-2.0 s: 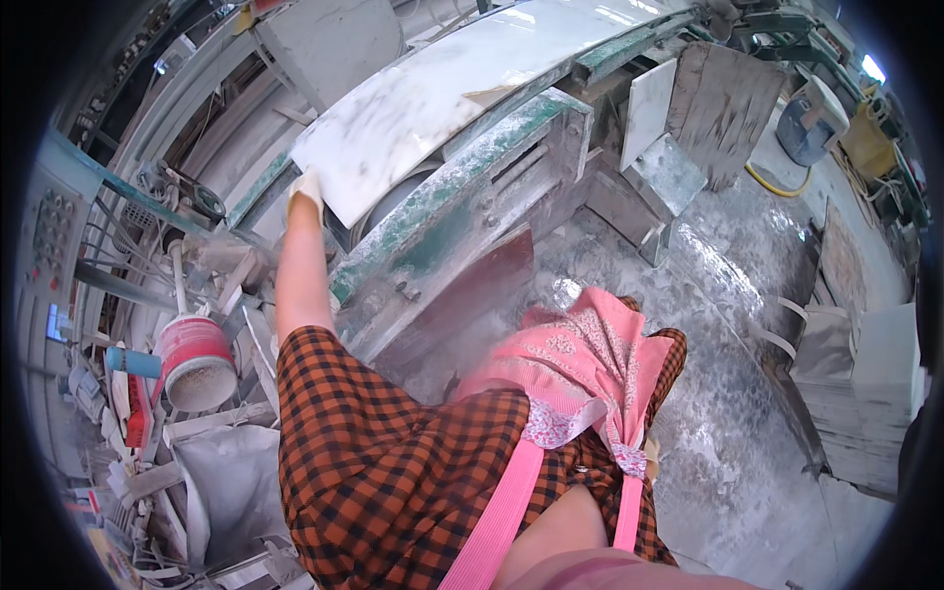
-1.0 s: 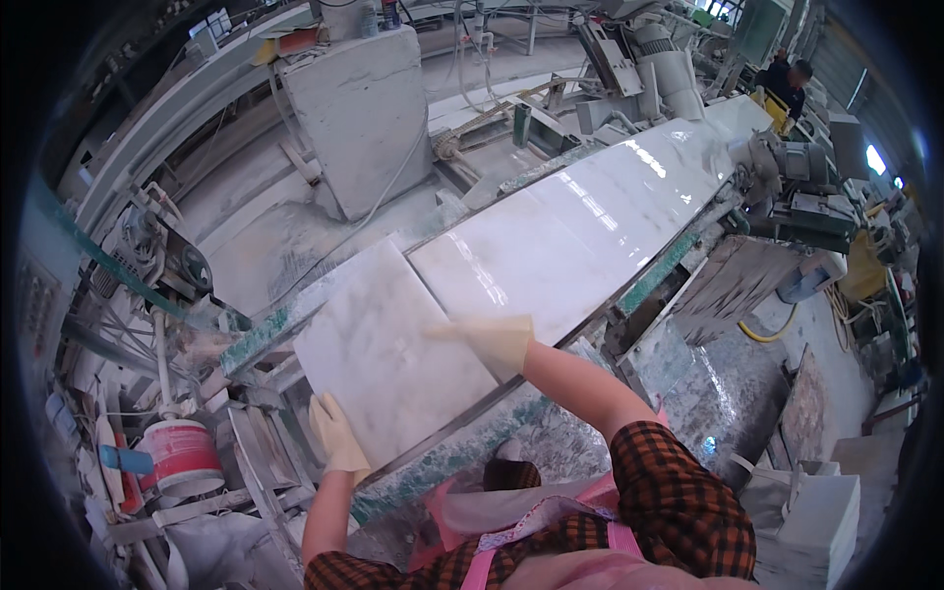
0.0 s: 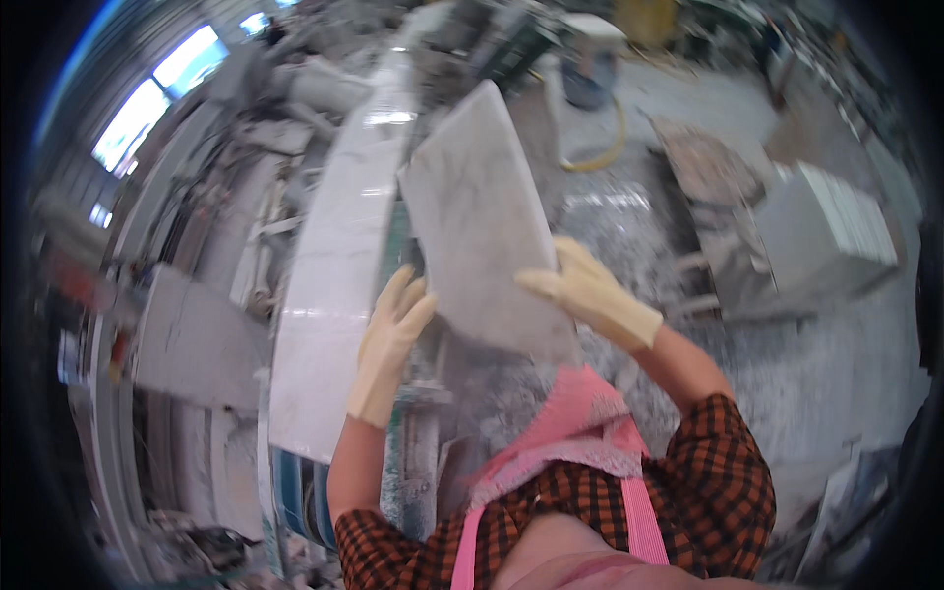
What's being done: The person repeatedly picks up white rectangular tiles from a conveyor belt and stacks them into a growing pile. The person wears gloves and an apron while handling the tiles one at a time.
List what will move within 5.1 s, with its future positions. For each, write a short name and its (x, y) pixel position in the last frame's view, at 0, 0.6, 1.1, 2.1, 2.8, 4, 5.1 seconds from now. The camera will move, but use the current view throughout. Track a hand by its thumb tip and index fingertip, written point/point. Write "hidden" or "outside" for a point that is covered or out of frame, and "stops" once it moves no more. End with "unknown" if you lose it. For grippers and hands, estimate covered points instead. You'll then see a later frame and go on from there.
white marble tile: (484, 229) (748, 195) (735, 127) (771, 176) (773, 178) (780, 177) hidden
white marble tile: (316, 386) hidden hidden hidden hidden hidden (303, 408)
left hand: (422, 297)/(404, 276) (697, 234)/(700, 239) (704, 152)/(700, 154) (750, 209)/(748, 214) (754, 214)/(752, 220) (583, 169)/(582, 179) (291, 437)/(280, 458)
right hand: (521, 282)/(502, 261) (707, 245)/(703, 237) (825, 200)/(832, 196) (825, 204)/(830, 200) (824, 203)/(830, 200) (824, 207)/(832, 204) (665, 265)/(667, 255)

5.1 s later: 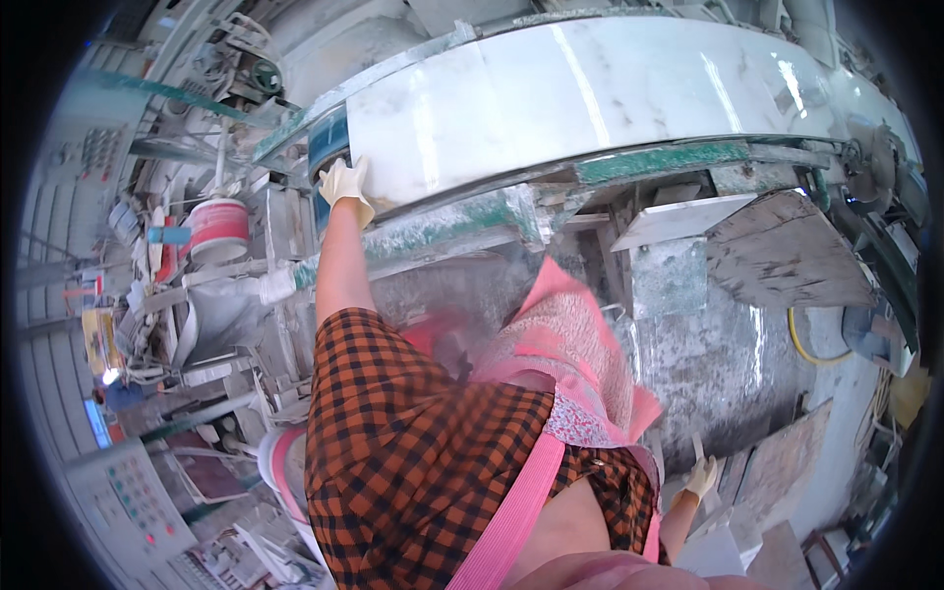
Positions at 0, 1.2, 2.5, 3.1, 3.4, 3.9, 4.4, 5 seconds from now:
white marble tile: (410, 136) (436, 86) (750, 515) (731, 525) (725, 534) (718, 512) (712, 504) (724, 534)
left hand: (364, 158)/(337, 160) (375, 63)/(388, 36) (759, 518)/(758, 519) (739, 534)/(737, 533) (736, 544)/(734, 544) (767, 507)/(764, 503) (745, 507)/(745, 502) (759, 542)/(755, 534)
right hand: (702, 456)/(712, 454) (740, 423)/(735, 422) outside outside outside outside outside outside

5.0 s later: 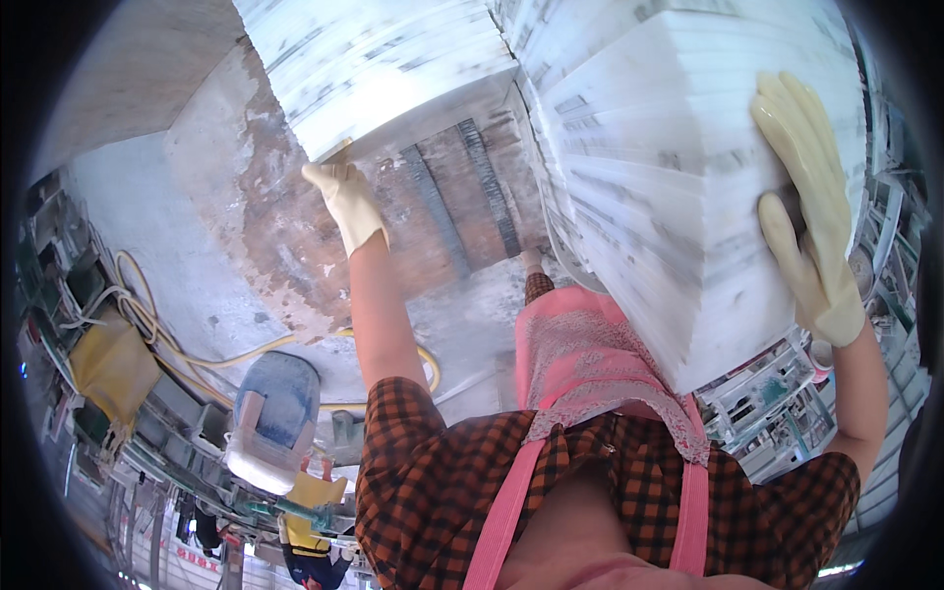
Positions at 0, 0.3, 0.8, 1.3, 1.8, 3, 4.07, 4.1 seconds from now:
white marble tile: (420, 115) (422, 116) (425, 119) (418, 121) (420, 128) (419, 171) hidden hidden
left hand: (323, 160)/(328, 151) (322, 147)/(340, 142) (322, 152)/(333, 146) (461, 186)/(458, 186) (526, 101)/(530, 93) (522, 143)/(518, 134) (681, 447)/(682, 441) (686, 449)/(688, 441)
right hand: (779, 196)/(760, 109) (784, 190)/(757, 109) (769, 204)/(762, 109) (806, 210)/(783, 132) (792, 221)/(779, 129) (793, 239)/(785, 154) (466, 366)/(411, 392) (432, 378)/(379, 388)

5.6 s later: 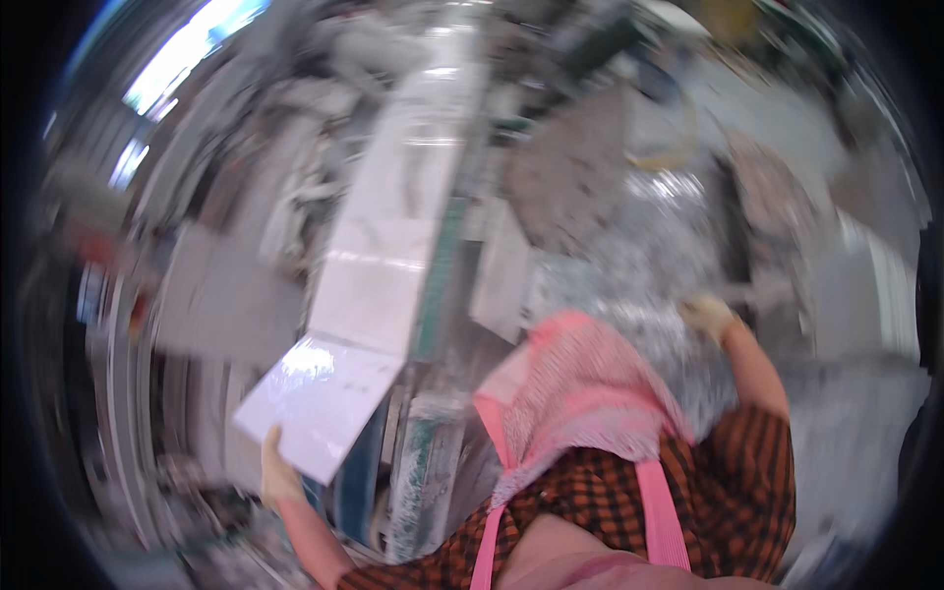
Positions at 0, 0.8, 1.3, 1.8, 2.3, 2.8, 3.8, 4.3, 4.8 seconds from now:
white marble tile: (319, 404) (430, 270) (755, 169) (832, 219) (831, 238) (840, 240) (839, 227) hidden hidden
white marble tile: (366, 302) hidden hidden hidden hidden hidden hidden hidden (380, 274)
left hand: (273, 431)/(285, 441) (490, 233)/(450, 229) (739, 163)/(732, 160) (802, 209)/(814, 224) (813, 240)/(811, 242) (823, 246)/(823, 248) (591, 196)/(585, 199) (463, 289)/(450, 293) (382, 323)/(376, 333)
right hand: (678, 313)/(679, 303) (826, 211)/(827, 200) (890, 280)/(896, 278) (888, 275)/(892, 274) (889, 270)/(892, 271) (889, 271)/(892, 272) (885, 279)/(890, 280) (803, 193)/(799, 179) (794, 267)/(793, 261)

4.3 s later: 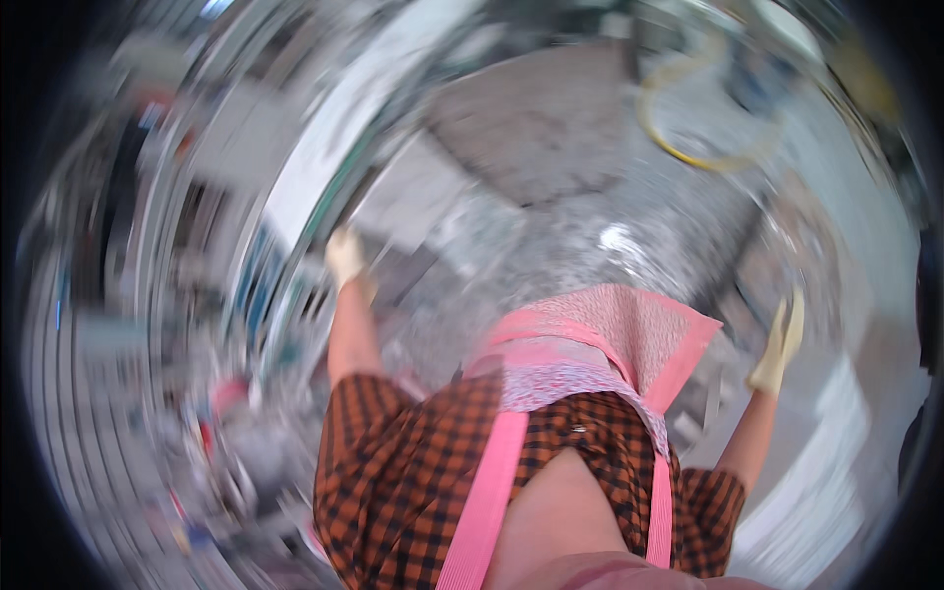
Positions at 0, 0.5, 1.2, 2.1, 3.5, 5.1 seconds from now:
white marble tile: hidden (326, 190) (318, 182) (302, 177) (814, 367) (797, 375)
left hand: (353, 229)/(351, 227) (307, 233)/(306, 238) (271, 202)/(278, 205) (283, 203)/(280, 193) (816, 337)/(816, 358) (842, 316)/(829, 318)
right hand: (781, 309)/(791, 288) (730, 372)/(739, 364) (615, 373)/(629, 372) (792, 302)/(777, 304) (829, 508)/(836, 511) (840, 508)/(839, 515)

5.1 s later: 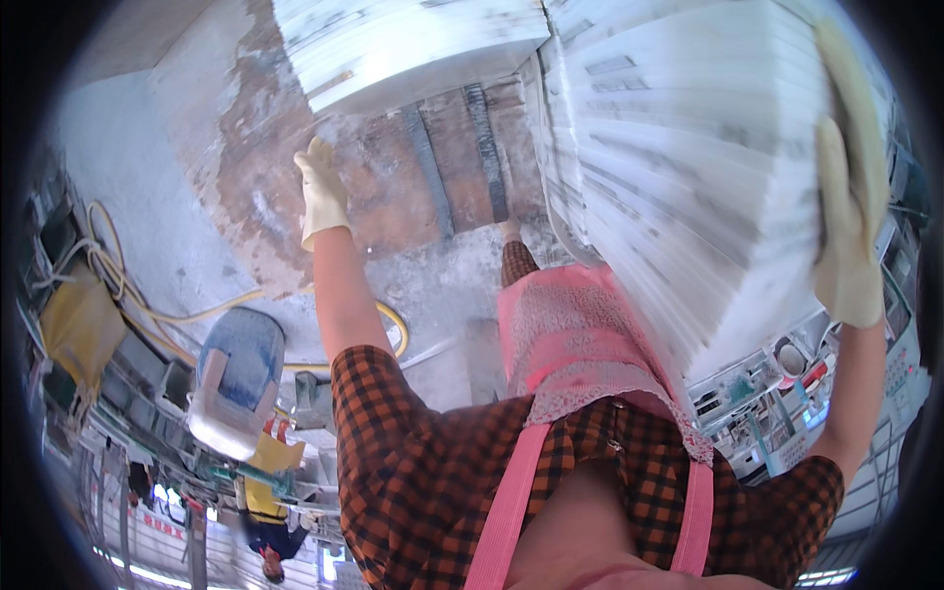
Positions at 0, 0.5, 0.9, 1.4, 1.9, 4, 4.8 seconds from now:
left hand: (295, 153)/(316, 138) (320, 79)/(333, 73) (310, 113)/(321, 106) (527, 88)/(532, 80) (539, 96)/(541, 78) (560, 114)/(560, 103) (412, 330)/(413, 327)

